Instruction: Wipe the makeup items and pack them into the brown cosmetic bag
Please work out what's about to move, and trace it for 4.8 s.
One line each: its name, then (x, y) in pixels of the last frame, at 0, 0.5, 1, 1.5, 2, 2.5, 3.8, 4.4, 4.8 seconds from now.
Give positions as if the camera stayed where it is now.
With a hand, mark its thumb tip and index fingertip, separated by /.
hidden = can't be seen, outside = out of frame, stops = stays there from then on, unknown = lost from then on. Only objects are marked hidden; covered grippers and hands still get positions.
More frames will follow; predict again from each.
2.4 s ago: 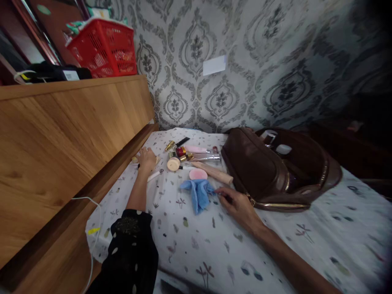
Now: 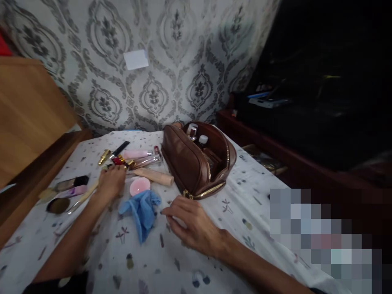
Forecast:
blue cleaning cloth: (141, 212) (141, 212) (141, 212) (141, 212) (141, 212) (141, 212) (141, 212) (148, 216) (146, 233)
small pink and white tube with purple print: (75, 192) (75, 192) (75, 192) (75, 192) (75, 192) hidden (151, 190) (155, 187) (152, 201)
right hand: (169, 216)/(162, 217) (225, 178)/(217, 174) (226, 182)/(219, 180) (212, 186)/(207, 187) (160, 215)/(158, 222) (143, 231)/(144, 239) (158, 194)/(160, 189) (162, 192)/(162, 186) (151, 211)/(147, 203)

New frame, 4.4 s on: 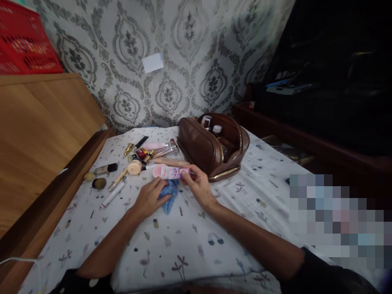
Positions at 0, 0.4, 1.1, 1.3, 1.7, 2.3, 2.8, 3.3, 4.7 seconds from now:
blue cleaning cloth: (169, 194) (170, 202) (156, 195) (158, 192) (160, 193) (162, 195) (169, 195) (168, 192) (179, 212)
small pink and white tube with purple print: (173, 173) (172, 185) (170, 186) (169, 189) (170, 185) (169, 182) (171, 180) (175, 177) hidden
left hand: (170, 193)/(168, 187) (163, 187)/(164, 189) (154, 175)/(153, 178) (157, 180)/(156, 174) (166, 190)/(167, 180) (166, 190)/(164, 184) (175, 182)/(175, 181) (171, 176)/(170, 174) (181, 188)/(185, 182)
right hand: (182, 170)/(181, 169) (173, 185)/(169, 180) (171, 190)/(168, 183) (172, 192)/(167, 184) (173, 189)/(169, 181) (172, 180)/(176, 182) (174, 183)/(170, 175) (172, 180)/(175, 179) (174, 184)/(172, 175)

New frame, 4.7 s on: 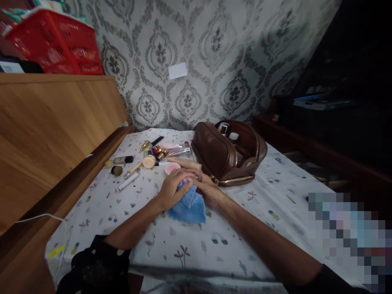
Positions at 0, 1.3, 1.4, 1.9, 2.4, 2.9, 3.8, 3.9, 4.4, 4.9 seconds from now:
blue cleaning cloth: (187, 205) (178, 199) (177, 199) (174, 202) (177, 199) (178, 198) (178, 195) (178, 196) (177, 197) (172, 200)
small pink and white tube with purple print: hidden hidden hidden (183, 186) (185, 185) (187, 186) (187, 186) (188, 184) (193, 178) (191, 181)
left hand: (192, 182)/(196, 178) (179, 173)/(177, 182) (177, 173)/(176, 181) (178, 171)/(177, 178) (179, 171)/(177, 180) (178, 172)/(177, 181) (173, 166)/(177, 173) (174, 167)/(178, 171) (187, 178)/(183, 179) (183, 174)/(188, 177)
right hand: (186, 178)/(184, 172) (182, 182)/(183, 192) (181, 182)/(181, 192) (180, 190)/(179, 175) (182, 187)/(179, 179) (182, 184)/(176, 181) (184, 181)/(180, 177) (185, 180)/(180, 173) (195, 169)/(193, 169) (199, 169)/(193, 166)

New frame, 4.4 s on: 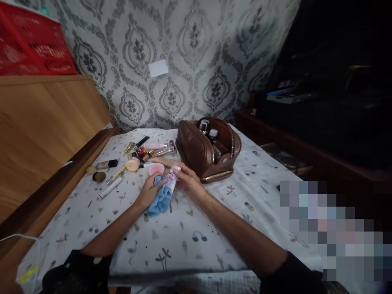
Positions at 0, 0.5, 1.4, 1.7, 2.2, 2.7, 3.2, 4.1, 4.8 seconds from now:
blue cleaning cloth: (159, 198) (153, 203) (151, 198) (149, 198) (143, 178) stops
small pink and white tube with purple print: (172, 179) (170, 182) (170, 182) (171, 182) (240, 139) (226, 135) (225, 144) (226, 151) (228, 148)
left hand: (168, 178)/(165, 180) (163, 175)/(170, 177) (156, 175)/(155, 173) (155, 175)/(153, 167) (211, 173)/(214, 161) (213, 174)/(223, 165) (214, 174)/(223, 166) (224, 172)/(222, 170) (223, 173)/(225, 169)
right hand: (173, 170)/(174, 169) (175, 169)/(172, 166) (172, 171)/(173, 167) (171, 174)/(172, 169) (251, 125)/(253, 119) (221, 125)/(228, 124) (217, 136)/(223, 137) (219, 143)/(226, 143) (225, 146)/(220, 142)

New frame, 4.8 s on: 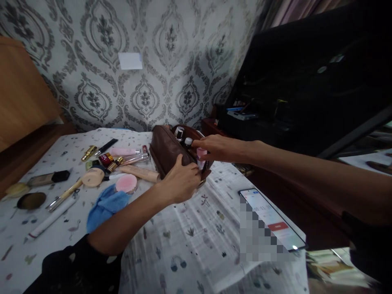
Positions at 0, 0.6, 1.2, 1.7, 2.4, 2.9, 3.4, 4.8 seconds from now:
right hand: (200, 157)/(196, 152) (202, 156)/(198, 152) (201, 152)/(207, 156) unknown

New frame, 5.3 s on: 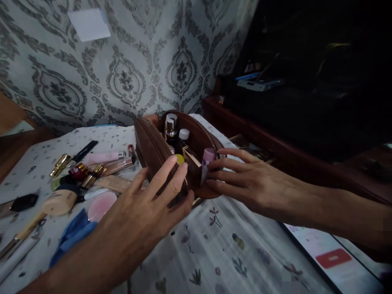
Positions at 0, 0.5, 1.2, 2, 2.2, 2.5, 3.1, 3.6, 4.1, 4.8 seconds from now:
blue cleaning cloth: (72, 234) (72, 234) (72, 234) (72, 234) (72, 234) (96, 252) (113, 251) (115, 250) (100, 241) (113, 248)
beige jar with dark blue lid: (61, 201) (61, 201) (61, 201) (74, 201) (116, 225) (123, 217) (133, 215) (134, 226) (123, 231) (133, 221)
left hand: (170, 210)/(191, 194) (157, 211)/(183, 195) (83, 210)/(91, 187) (62, 220)/(64, 195) (106, 245)/(107, 214) (107, 253)/(103, 222) (104, 241)/(110, 219) (106, 236)/(119, 224) (95, 223)/(104, 213) (126, 246)/(124, 226)

